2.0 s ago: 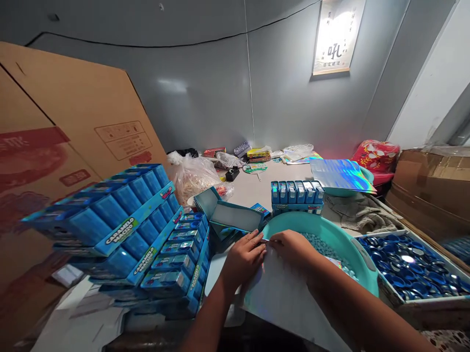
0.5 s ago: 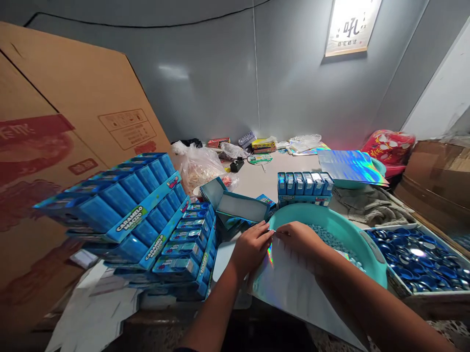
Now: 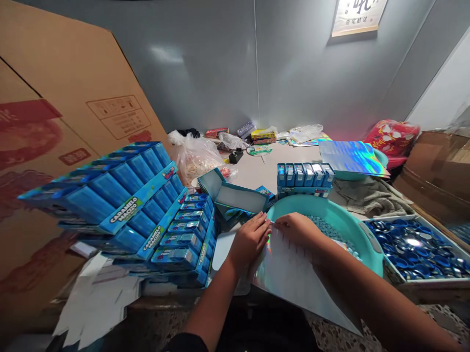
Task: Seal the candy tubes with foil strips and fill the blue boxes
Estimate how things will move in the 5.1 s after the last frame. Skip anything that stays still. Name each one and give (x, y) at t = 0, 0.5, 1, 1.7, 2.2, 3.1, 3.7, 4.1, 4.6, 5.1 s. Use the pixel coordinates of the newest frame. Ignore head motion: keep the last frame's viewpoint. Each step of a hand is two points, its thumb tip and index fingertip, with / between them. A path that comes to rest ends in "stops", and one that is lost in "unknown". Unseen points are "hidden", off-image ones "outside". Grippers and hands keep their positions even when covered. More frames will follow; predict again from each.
right hand: (276, 224)/(279, 234) (276, 224)/(278, 233) (276, 225)/(278, 234) (277, 226)/(277, 234) (274, 226)/(266, 226) (273, 226)/(269, 231) (271, 226)/(268, 232) (272, 224)/(267, 228) stops

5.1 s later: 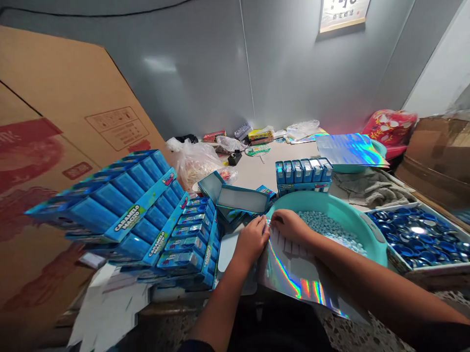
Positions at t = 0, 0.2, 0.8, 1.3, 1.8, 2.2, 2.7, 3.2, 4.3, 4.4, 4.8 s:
right hand: (276, 222)/(272, 226) (276, 223)/(272, 226) (276, 224)/(273, 228) (276, 224)/(272, 227) (276, 225)/(272, 228) (274, 224)/(273, 227) (277, 222)/(275, 220) (278, 221)/(277, 217) (278, 221)/(278, 222) stops

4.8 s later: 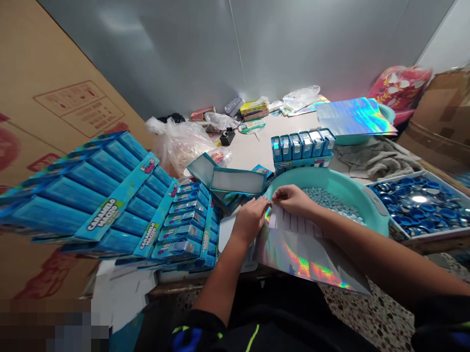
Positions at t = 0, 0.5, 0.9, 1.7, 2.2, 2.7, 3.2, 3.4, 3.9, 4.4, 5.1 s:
holographic foil sticker sheet: (310, 246) (308, 248) (309, 248) (303, 253) (303, 269) (275, 347) outside outside outside outside outside
left hand: (266, 209)/(272, 204) (264, 208)/(270, 203) (264, 209)/(271, 199) (267, 212)/(262, 203) (265, 254)/(265, 252) (251, 308)/(252, 293) (202, 318)/(205, 331) (203, 340)/(207, 328) (205, 312)/(211, 314) (208, 304)/(213, 299) (208, 317)/(206, 315)
right hand: (273, 203)/(273, 203) (272, 202)/(273, 203) (273, 202)/(274, 202) (272, 202)/(264, 205) (278, 242)/(272, 252) (259, 299)/(276, 328) (228, 323)/(230, 322) (232, 328)/(234, 334) (226, 317)/(221, 313) (225, 292)/(234, 316) (218, 297)/(226, 317)

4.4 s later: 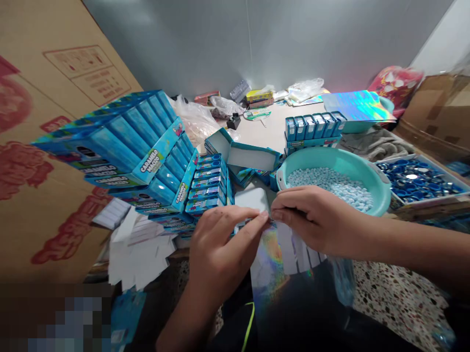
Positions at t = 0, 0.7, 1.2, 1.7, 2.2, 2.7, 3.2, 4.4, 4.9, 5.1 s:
holographic foil sticker sheet: (301, 266) (294, 275) (292, 272) (294, 276) (295, 282) (297, 278) (287, 265) (333, 201) (337, 201) (337, 201)
small foil strip: hidden (261, 231) (261, 226) (266, 226) (263, 234) (265, 233) (257, 228) (225, 211) (225, 209) (244, 235)
left hand: (256, 227)/(268, 215) (257, 237)/(260, 229) (255, 232)/(259, 228) (259, 232)/(263, 232) (256, 240)/(260, 236) (260, 242)/(264, 235) (257, 234)/(255, 233) (206, 207)/(194, 198) (205, 205)/(193, 194) (236, 223)/(228, 203)
right hand: (275, 213)/(284, 230) (267, 219)/(274, 235) (264, 214)/(272, 231) (269, 218)/(277, 235) (271, 223)/(278, 239) (271, 219)/(275, 236) (265, 219)/(264, 233) (313, 153)/(313, 159) (250, 212)/(242, 200) (240, 214)/(233, 205)

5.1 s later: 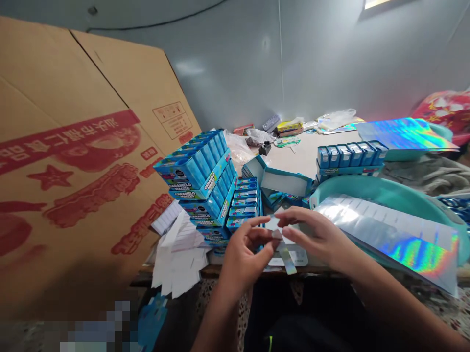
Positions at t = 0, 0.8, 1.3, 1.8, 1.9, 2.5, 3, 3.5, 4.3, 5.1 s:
small foil strip: (284, 252) (261, 172) (257, 156) (259, 157) (258, 158) (254, 159) (256, 175) (256, 179) (256, 184) hidden
left hand: (277, 239)/(268, 219) (265, 186)/(262, 183) (252, 158)/(250, 157) (260, 153)/(253, 157) (258, 152)/(254, 159) (252, 161)/(251, 167) (248, 173)/(249, 171) (246, 175)/(248, 171) (248, 179)/(250, 177) (342, 189)/(345, 185)
right hand: (282, 230)/(274, 222) (263, 161)/(264, 167) (262, 154)/(262, 158) (260, 157)/(260, 159) (259, 160)/(260, 161) (264, 158)/(263, 163) (262, 173)/(262, 178) (261, 178)/(261, 182) (260, 179)/(260, 180) (432, 248)/(431, 227)

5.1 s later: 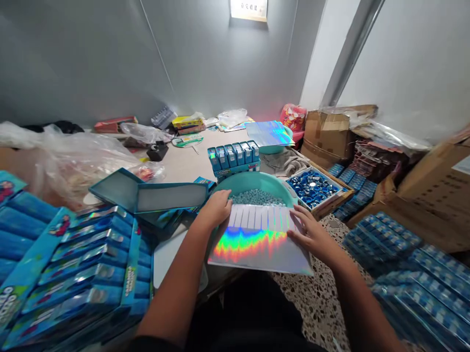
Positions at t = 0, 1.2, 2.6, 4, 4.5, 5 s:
holographic foil sticker sheet: (258, 238) (264, 257) (266, 256) (270, 242) stops
small foil strip: hidden hidden (223, 293) (80, 238) (106, 223) (114, 230)
left hand: (231, 200)/(235, 193) (230, 229)/(231, 231) (210, 295)/(204, 292) (84, 250)/(96, 226) (84, 225)/(79, 211) (88, 226)/(87, 212)
right hand: (286, 231)/(286, 213) (237, 225)/(235, 232) (250, 216)/(242, 216) (76, 228)/(86, 227) (116, 213)/(124, 212) (124, 225)/(133, 223)

